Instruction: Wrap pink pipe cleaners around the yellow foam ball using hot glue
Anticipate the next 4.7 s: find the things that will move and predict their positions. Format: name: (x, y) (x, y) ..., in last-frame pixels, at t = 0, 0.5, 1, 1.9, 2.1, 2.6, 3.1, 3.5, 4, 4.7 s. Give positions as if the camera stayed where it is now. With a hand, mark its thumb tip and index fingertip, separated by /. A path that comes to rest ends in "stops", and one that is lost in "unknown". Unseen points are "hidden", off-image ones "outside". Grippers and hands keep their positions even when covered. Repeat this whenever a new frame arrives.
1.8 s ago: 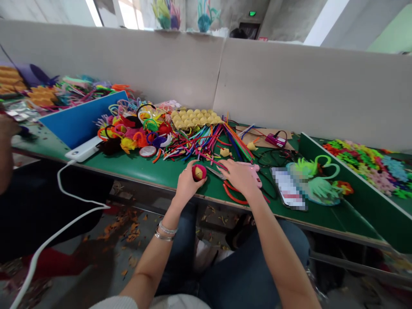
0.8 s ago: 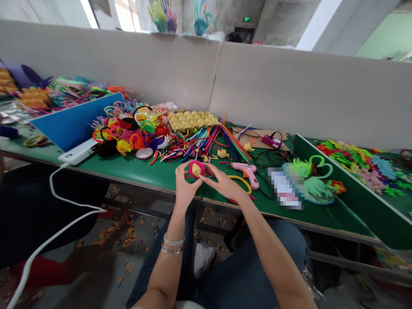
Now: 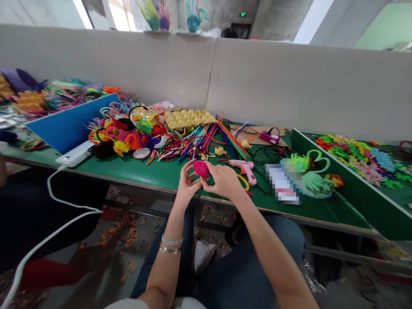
yellow foam ball wrapped in pink pipe cleaners: (201, 169) (204, 168) (198, 172) (205, 173) (205, 173) (207, 174) (204, 174) (201, 172) (205, 174) (202, 175)
pink hot glue gun: (246, 168) (246, 168) (246, 168) (245, 168) (249, 163) (256, 153) (253, 152) (250, 152) stops
left hand: (205, 180)/(194, 162) (199, 174)/(192, 167) (193, 172)/(190, 169) (201, 174)/(200, 171) (203, 176)/(203, 171) (209, 182)/(200, 168) (203, 177)/(199, 170) (208, 181)/(192, 168) (208, 181)/(197, 168) (194, 171)/(201, 173)
right hand: (204, 180)/(205, 162) (207, 179)/(207, 160) (202, 183)/(198, 167) (243, 174)/(241, 170) (247, 170)/(254, 168) (248, 161)/(263, 157) (246, 160)/(260, 155) stops

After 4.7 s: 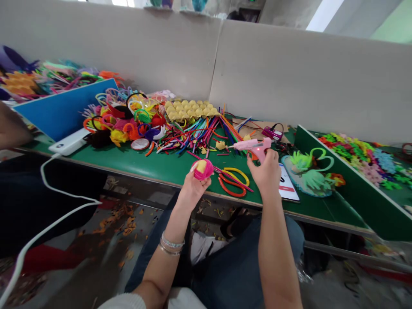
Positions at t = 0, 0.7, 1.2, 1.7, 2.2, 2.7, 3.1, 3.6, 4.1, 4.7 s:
yellow foam ball wrapped in pink pipe cleaners: (203, 169) (208, 167) (211, 169) (217, 174) (219, 184) (221, 185) (216, 180) (202, 171) stops
pink hot glue gun: (255, 148) (257, 149) (262, 148) (264, 149) (268, 155) (265, 154) (265, 155) (261, 154) (248, 157) (253, 155)
left hand: (195, 165)/(202, 167) (207, 171)/(203, 163) (216, 180)/(203, 161) (219, 187)/(209, 166) (216, 197)/(216, 171) (220, 202)/(219, 173) (215, 190)/(213, 165) (212, 178)/(200, 160) (210, 179)/(199, 165) (210, 177)/(201, 164)
right hand: (250, 158)/(261, 151) (251, 159)/(261, 154) (255, 158)/(267, 154) (256, 158)/(268, 154) (260, 163)/(273, 159) (257, 163)/(270, 159) (256, 164)/(269, 160) (251, 163)/(264, 159) (241, 166)/(252, 161) (244, 164)/(255, 160)

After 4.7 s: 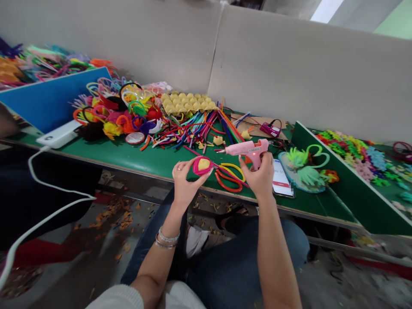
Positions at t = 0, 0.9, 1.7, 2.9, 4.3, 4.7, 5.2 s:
yellow foam ball wrapped in pink pipe cleaners: (202, 167) (202, 171) (200, 167) (202, 171) (193, 164) (200, 164) (201, 166)
left hand: (207, 173)/(198, 159) (209, 174)/(202, 161) (207, 173)/(198, 160) (210, 177)/(202, 162) (182, 159)/(201, 165) (192, 159)/(205, 157) (196, 163)/(203, 158)

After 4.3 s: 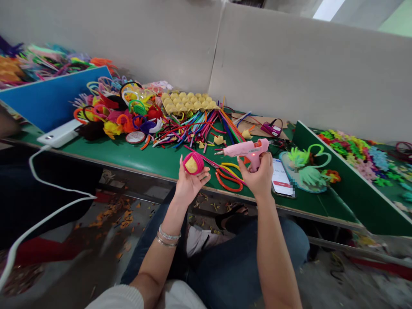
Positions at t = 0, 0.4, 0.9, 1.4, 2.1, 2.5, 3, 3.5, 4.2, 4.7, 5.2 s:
yellow foam ball wrapped in pink pipe cleaners: (193, 163) (200, 164) stops
pink hot glue gun: (251, 150) (251, 150) (251, 150) (251, 150) (239, 157) (235, 157) (234, 157) (235, 157) (235, 158) stops
left hand: (182, 158)/(201, 164) (192, 159)/(205, 156) (196, 163)/(203, 157) (191, 158)/(207, 165) (210, 172)/(196, 157) (207, 172)/(194, 159) stops
right hand: (239, 160)/(252, 158) (240, 160)/(252, 157) (239, 160)/(253, 157) (239, 161)/(252, 156) (231, 166)/(242, 161) (230, 166)/(239, 161) (231, 166)/(238, 160) (233, 167)/(239, 161) (234, 166)/(240, 159) stops

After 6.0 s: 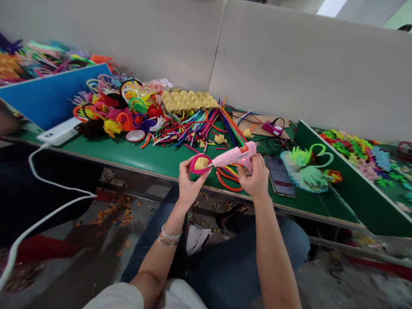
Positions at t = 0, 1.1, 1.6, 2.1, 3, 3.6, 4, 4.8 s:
yellow foam ball wrapped in pink pipe cleaners: (201, 164) (201, 165) (202, 165) (203, 167) (201, 167) (190, 163) (186, 160) (185, 117)
pink hot glue gun: (239, 156) (244, 154) (245, 153) (246, 153) (249, 159) (252, 162) stops
left hand: (209, 172)/(194, 159) (209, 173)/(194, 161) (209, 174)/(195, 161) (211, 177)/(196, 163) (207, 178)/(196, 162) (197, 170)/(187, 155) (193, 168)/(185, 156) (189, 121)/(183, 118)
right hand: (238, 164)/(243, 158) (241, 163)/(247, 158) (243, 161)/(249, 157) (242, 161)/(249, 155) (245, 164)/(255, 161) (219, 143)/(217, 137) (196, 132)/(197, 124) (210, 121)/(208, 118)

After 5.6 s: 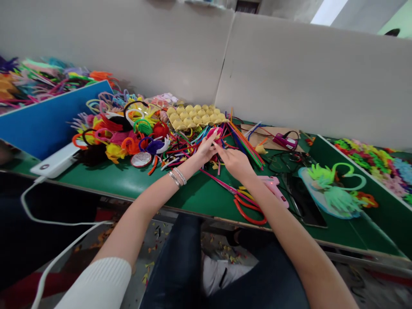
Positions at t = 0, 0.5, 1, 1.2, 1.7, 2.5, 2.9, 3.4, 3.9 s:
yellow foam ball wrapped in pink pipe cleaners: (215, 135) (211, 134) (203, 145) (192, 155) (217, 120) (221, 112) (217, 108) (218, 112) (221, 120)
pink pipe cleaner: (218, 158) (210, 161) (211, 181) (204, 188) (217, 141) (219, 148) hidden hidden hidden
left hand: (218, 130)/(216, 131) (214, 131)/(215, 131) (203, 144)/(208, 143) (193, 157)/(197, 152) (213, 119)/(221, 113) (219, 111)/(223, 110) (210, 103)/(215, 102) (210, 105)/(216, 106) (222, 120)/(225, 119)
right hand: (224, 154)/(214, 145) (207, 192)/(196, 185) (226, 240)/(215, 230) (234, 242)/(219, 231) (225, 193)/(210, 183) (230, 155)/(228, 152) (217, 158)/(216, 151) (220, 155)/(222, 152) (216, 153)/(219, 157)

